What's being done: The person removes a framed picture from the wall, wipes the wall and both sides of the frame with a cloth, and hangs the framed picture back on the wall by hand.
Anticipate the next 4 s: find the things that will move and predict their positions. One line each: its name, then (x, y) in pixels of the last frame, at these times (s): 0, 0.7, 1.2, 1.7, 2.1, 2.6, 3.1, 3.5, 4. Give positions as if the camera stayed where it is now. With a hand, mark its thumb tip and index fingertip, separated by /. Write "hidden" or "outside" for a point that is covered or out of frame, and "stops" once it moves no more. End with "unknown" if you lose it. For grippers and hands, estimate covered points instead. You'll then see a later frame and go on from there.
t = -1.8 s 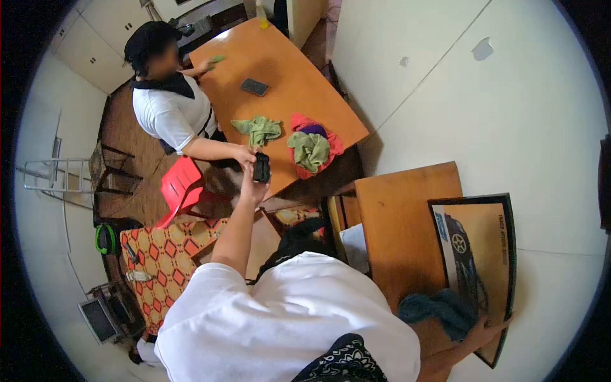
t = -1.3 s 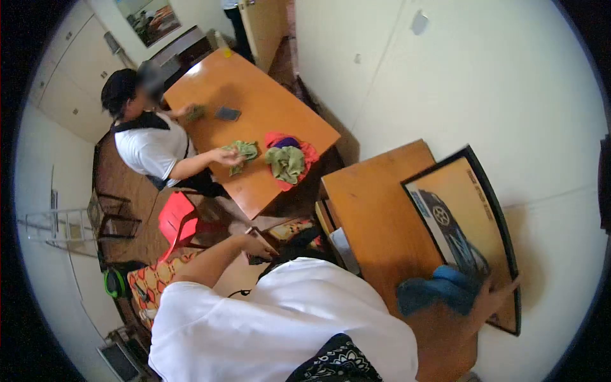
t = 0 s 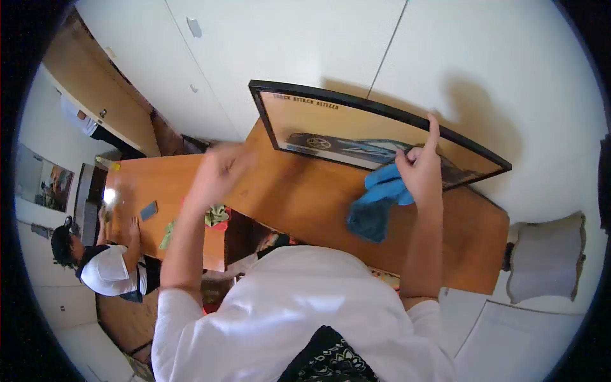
framed car picture: (370, 137) (378, 143) (372, 143) (370, 143) (370, 143) (370, 142) (374, 143) (383, 143) (392, 149)
blue cloth: (378, 201) (303, 175) (306, 185) (307, 184) (297, 179) (256, 146) (267, 141) (309, 147) (405, 173)
left hand: (251, 161)/(249, 157) (312, 67)/(308, 78) (312, 71)/(304, 78) (313, 69)/(305, 76) (314, 66)/(306, 75) (313, 61)/(307, 72) (314, 64)/(307, 77) (315, 65)/(308, 78) (316, 74)/(310, 76)
right hand: (403, 152)/(433, 117) (317, 166)/(348, 132) (341, 211)/(351, 205) (338, 204)/(344, 201) (309, 157)/(303, 147) (261, 117)/(264, 97) (276, 114)/(278, 95) (335, 123)/(334, 105) (450, 154)/(450, 145)

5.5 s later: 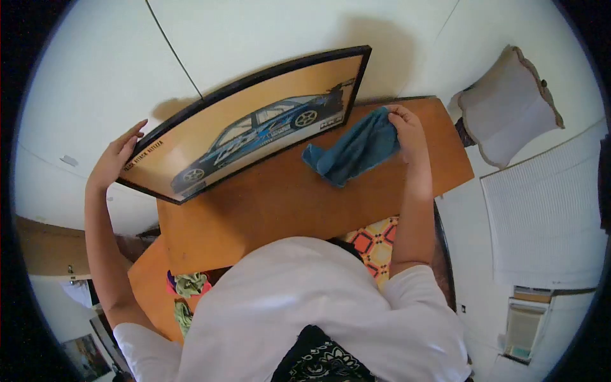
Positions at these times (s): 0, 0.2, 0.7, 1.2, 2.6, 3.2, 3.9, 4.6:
framed car picture: (253, 126) (252, 127) (249, 126) (246, 128) (207, 141) (208, 143) (219, 139) (232, 135)
blue cloth: (355, 148) (340, 159) (335, 148) (360, 79) (179, 191) (183, 194) (263, 159) (239, 172)
left hand: (136, 137)/(143, 123) (144, 127)/(157, 117) (149, 123)/(160, 117) (168, 114)/(171, 121) (174, 117)/(170, 131) (175, 118)/(175, 130) (171, 122)/(169, 138) (172, 117)/(165, 135)
right hand: (389, 114)/(380, 110) (362, 135)/(363, 130) (341, 153)/(345, 142) (352, 84)/(360, 74) (188, 207)/(177, 204) (189, 211)/(186, 207) (268, 176)/(259, 169) (246, 192)/(236, 182)

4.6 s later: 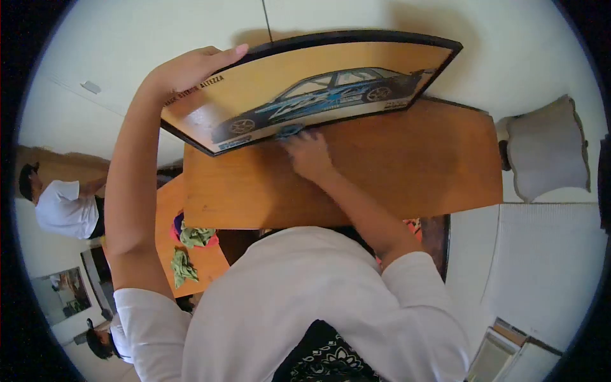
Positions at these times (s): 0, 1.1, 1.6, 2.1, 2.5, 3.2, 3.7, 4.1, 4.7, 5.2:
framed car picture: (310, 91) (324, 82) (330, 83) (331, 83) (329, 80) (323, 82) (302, 85) (299, 85) (295, 85) (292, 85)
blue cloth: (290, 132) (355, 123) (381, 112) (349, 85) (415, 76) (436, 60) (352, 57) (198, 106) (249, 122) (295, 119)
left hand: (247, 50)/(224, 70) (245, 47)/(223, 69) (243, 47)/(221, 75) (244, 48)/(221, 77) (242, 48)/(219, 74) (244, 49)/(222, 75) (240, 40)/(221, 67) (244, 51)/(228, 70) (245, 51)/(236, 68) (247, 72)/(244, 66)
right hand: (293, 154)/(284, 141) (348, 136)/(362, 114) (382, 109)/(397, 103) (335, 110)/(336, 79) (388, 87)/(409, 65) (425, 68)/(443, 49) (330, 75)/(340, 45) (191, 137)/(176, 128) (252, 147)/(244, 140) (297, 138)/(287, 133)

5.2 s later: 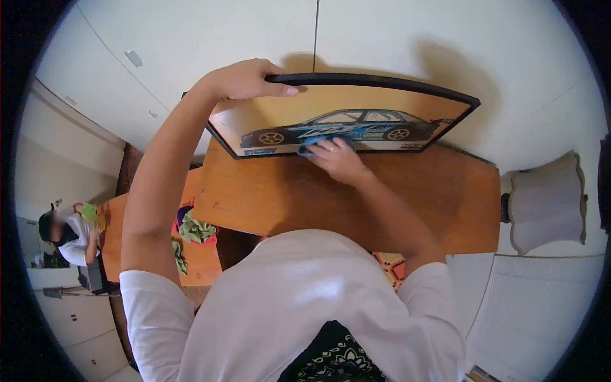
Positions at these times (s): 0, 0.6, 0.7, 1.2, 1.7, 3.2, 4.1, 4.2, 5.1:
framed car picture: (332, 116) (370, 130) (371, 130) (370, 125) (363, 191) (374, 202) (352, 184) (353, 180) outside
blue cloth: (323, 144) (328, 173) (359, 169) (478, 211) (442, 226) (468, 270) stops
left hand: (296, 95)/(290, 86) (317, 98)/(300, 93) (312, 102)/(298, 94) (296, 109)/(288, 98) (285, 223)/(304, 198) (289, 222)/(310, 192) (295, 196)/(300, 180) (293, 189)/(296, 174) (320, 126)/(331, 87)
right hand: (321, 162)/(312, 156) (334, 193)/(326, 178) (363, 187)/(360, 172) (477, 215)/(488, 203) (444, 218)/(452, 210) (425, 198)/(413, 174) (390, 192)/(396, 178) (394, 187)/(401, 173) unknown

